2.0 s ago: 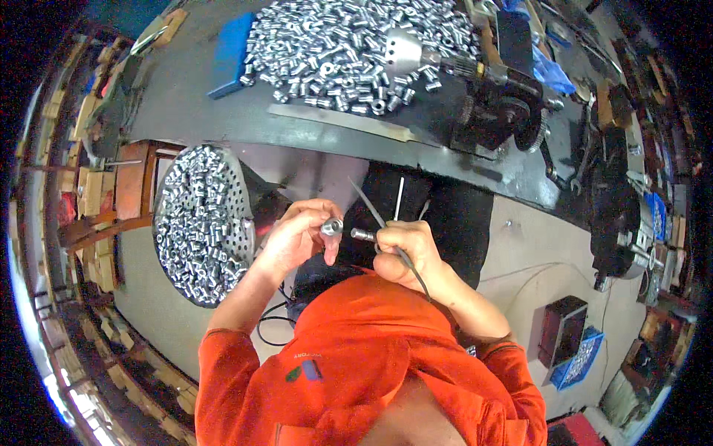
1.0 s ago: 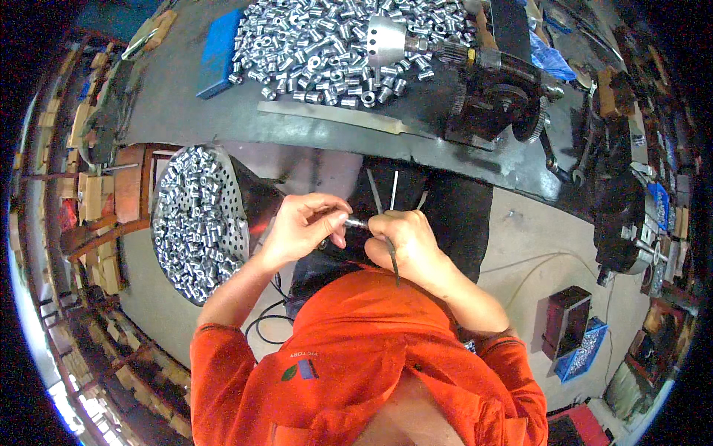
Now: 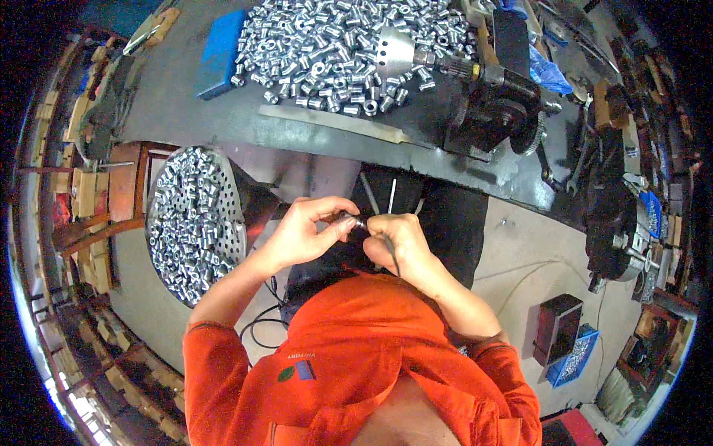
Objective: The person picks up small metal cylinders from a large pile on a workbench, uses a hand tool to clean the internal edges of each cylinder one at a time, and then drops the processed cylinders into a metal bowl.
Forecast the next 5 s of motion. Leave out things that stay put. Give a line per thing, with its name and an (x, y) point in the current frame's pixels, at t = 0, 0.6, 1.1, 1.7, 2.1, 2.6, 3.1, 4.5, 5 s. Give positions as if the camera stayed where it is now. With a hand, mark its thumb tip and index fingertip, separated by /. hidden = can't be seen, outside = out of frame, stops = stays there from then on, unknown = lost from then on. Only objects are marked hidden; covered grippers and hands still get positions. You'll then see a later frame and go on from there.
thin metal file: (382, 226) (394, 237) (386, 224) (372, 231) (382, 223) (386, 222) (383, 227) (403, 222) (403, 229)
small metal cylinder: (349, 221) (353, 229) (353, 219) (293, 165) (354, 180) (341, 202) (345, 207) (325, 113) hidden
left hand: (349, 222)/(354, 212) (362, 237)/(361, 230) (364, 226)/(360, 215) (286, 160)/(296, 155) (337, 168)/(360, 176) (347, 203)/(353, 198) (354, 210)/(358, 210) (326, 122)/(325, 104) (190, 156)/(183, 149)
right hand: (371, 244)/(385, 245) (370, 250)/(390, 255) (374, 237)/(393, 245) (361, 242)/(375, 249) (366, 230)/(377, 241) (367, 235)/(391, 243) (366, 239)/(390, 243) (400, 247)/(422, 260) (397, 252)/(417, 257)

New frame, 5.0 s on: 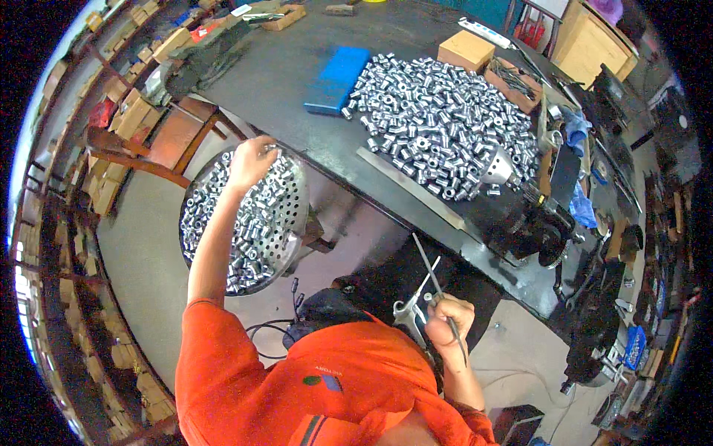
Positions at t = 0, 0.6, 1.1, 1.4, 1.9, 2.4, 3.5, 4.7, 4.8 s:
thin metal file: (441, 295) (438, 298) (425, 294) (420, 293) (431, 299) (428, 312) (434, 300) (421, 303) (421, 304)
short metal plug gauge: hidden hidden (404, 288) (401, 282) (414, 289) (409, 313) hidden (401, 300) (401, 298)
small metal cylinder: hidden (245, 169) (384, 266) (388, 273) (389, 258) (376, 249) hidden hidden hidden
small metal cylinder: hidden hidden hidden hidden hidden hidden (265, 173) (368, 278) (374, 281)
left hand: (277, 151)/(272, 141) (252, 172)/(251, 169) (386, 250)/(389, 268) (393, 269)/(394, 269) (389, 269)/(397, 255) (372, 255)/(380, 242) (274, 177)/(271, 165) (368, 265)/(377, 275) (373, 268)/(382, 282)
right hand: (429, 311)/(444, 321) (427, 310)/(441, 319) (408, 314)/(425, 314) (404, 308)/(415, 307) (414, 313)/(432, 315) (414, 332)/(433, 332) (423, 315)/(439, 323) (403, 323)/(423, 320) (405, 323)/(424, 321)

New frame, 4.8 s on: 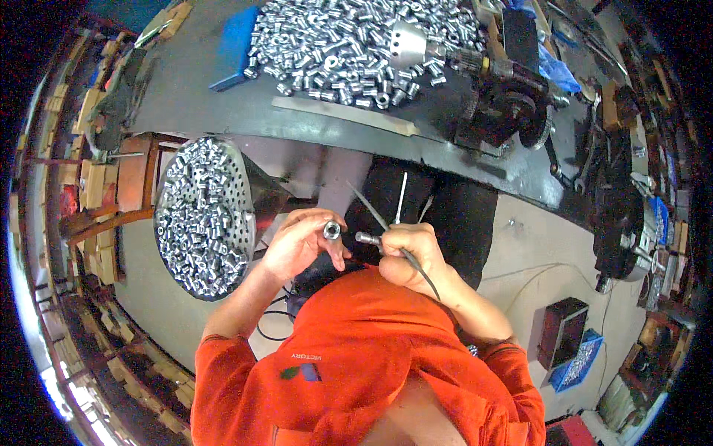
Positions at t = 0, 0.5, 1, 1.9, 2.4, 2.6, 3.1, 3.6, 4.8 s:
thin metal file: (393, 237) (385, 237) (406, 247) (392, 242) (416, 237) (411, 237) (402, 240) (393, 237) (394, 260)
short metal plug gauge: (368, 239) (362, 232) (380, 256) (373, 255) hidden hidden hidden (365, 238) (370, 271)
small metal cylinder: (332, 231) (344, 229) (317, 207) (337, 186) hidden hidden hidden hidden hidden
small metal cylinder: hidden hidden hidden hidden hidden hidden hidden (335, 225) (324, 206)
left hand: (324, 217)/(342, 228) (350, 234)/(348, 221) (322, 210)/(323, 198) (338, 191)/(344, 174) (299, 30)/(294, 12) (230, 142)/(225, 129) (230, 184)/(227, 174) (325, 208)/(346, 228) (322, 212)/(326, 197)
right hand: (381, 265)/(404, 256) (373, 257)/(386, 251) (394, 277)/(418, 269) (387, 272)/(408, 268) (408, 263)/(429, 266) (400, 264)/(423, 263) (383, 272)/(413, 263) (381, 263)/(398, 256) (389, 288)/(411, 278)

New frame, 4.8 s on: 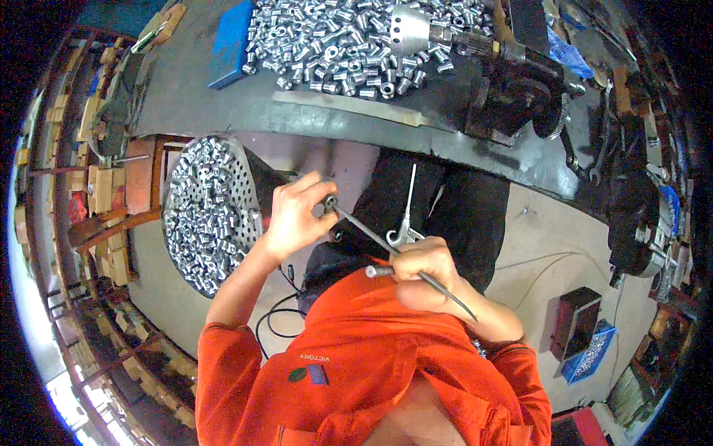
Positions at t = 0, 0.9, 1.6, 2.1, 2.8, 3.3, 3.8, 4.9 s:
thin metal file: (403, 259) (425, 228) (413, 232) (408, 233) (396, 232) (419, 231) (397, 246) (412, 232)
short metal plug gauge: (379, 271) hidden hidden (387, 240) (368, 227) (392, 230) (365, 251) hidden
small metal cylinder: hidden hidden (233, 173) (281, 192) (350, 223) (325, 201) (342, 205) hidden
left hand: (329, 210)/(332, 194) (234, 133)/(227, 114) (239, 172)/(230, 175) (289, 207)/(279, 184) (346, 216)/(356, 218) (334, 205)/(332, 193) (337, 211)/(342, 196) (222, 189)/(219, 177)
right hand: (399, 288)/(422, 277) (421, 251)/(440, 255) (409, 258)/(429, 258) (395, 264)/(423, 256) (384, 252)/(400, 246) (404, 256)/(430, 250) (384, 272)/(407, 260) (401, 261)/(429, 257)

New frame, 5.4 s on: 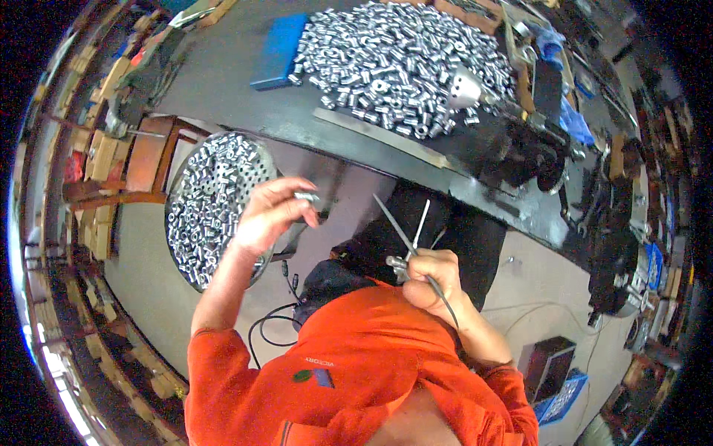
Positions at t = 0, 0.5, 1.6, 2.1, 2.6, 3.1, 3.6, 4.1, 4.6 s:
thin metal file: (418, 258) (411, 252) (399, 253) (433, 257) (427, 257) (430, 261) (418, 251) (416, 247) (421, 278)
short metal plug gauge: (398, 263) (385, 247) (372, 253) (414, 265) (413, 263) (411, 261) (391, 245) (393, 243) (402, 289)
small metal cylinder: (306, 198) (370, 241) (379, 229) hidden hidden hidden hidden hidden hidden
small metal cylinder: hidden hidden hidden hidden hidden hidden (368, 224) (378, 236) (351, 211)
left hand: (304, 203)/(314, 190) (372, 240)/(374, 244) (372, 235)/(384, 218) (374, 41)/(367, 20) (234, 179)/(227, 171) (246, 168)/(249, 169) (359, 213)/(376, 224) (376, 242)/(383, 229) (351, 215)/(358, 201)
right hand: (401, 289)/(427, 281) (398, 274)/(411, 270) (385, 276)/(402, 269) (416, 285)/(438, 284) (412, 280)/(435, 280) (417, 279)/(438, 281) (404, 273)/(420, 269) (401, 268)/(420, 267) (413, 312)/(438, 301)

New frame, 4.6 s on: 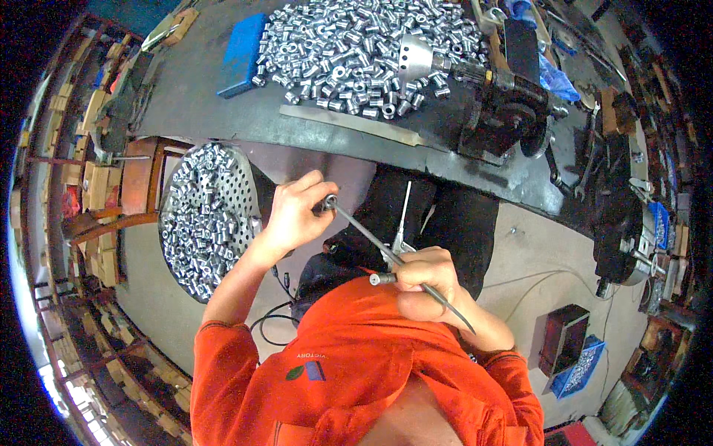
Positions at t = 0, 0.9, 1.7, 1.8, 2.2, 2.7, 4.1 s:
thin metal file: (401, 265) (420, 238) (414, 235) (413, 233) (387, 241) (376, 257) (395, 270)
short metal plug gauge: (382, 279) hidden hidden hidden (369, 248) (349, 257) (378, 285)
small metal cylinder: hidden hidden (228, 170) (225, 174) (317, 241) (332, 255) (317, 214)
left hand: (328, 207)/(333, 192) (294, 37)/(286, 20) (234, 173)/(227, 167) (231, 175)/(227, 168) (302, 232)/(325, 234) (330, 251)/(340, 248) (317, 222)/(318, 204)
right hand: (396, 301)/(423, 287) (406, 257)/(427, 263) (414, 248)/(427, 258) (413, 245)/(427, 257) (381, 272)/(403, 266) (366, 283)/(376, 276) (393, 308)/(418, 292)

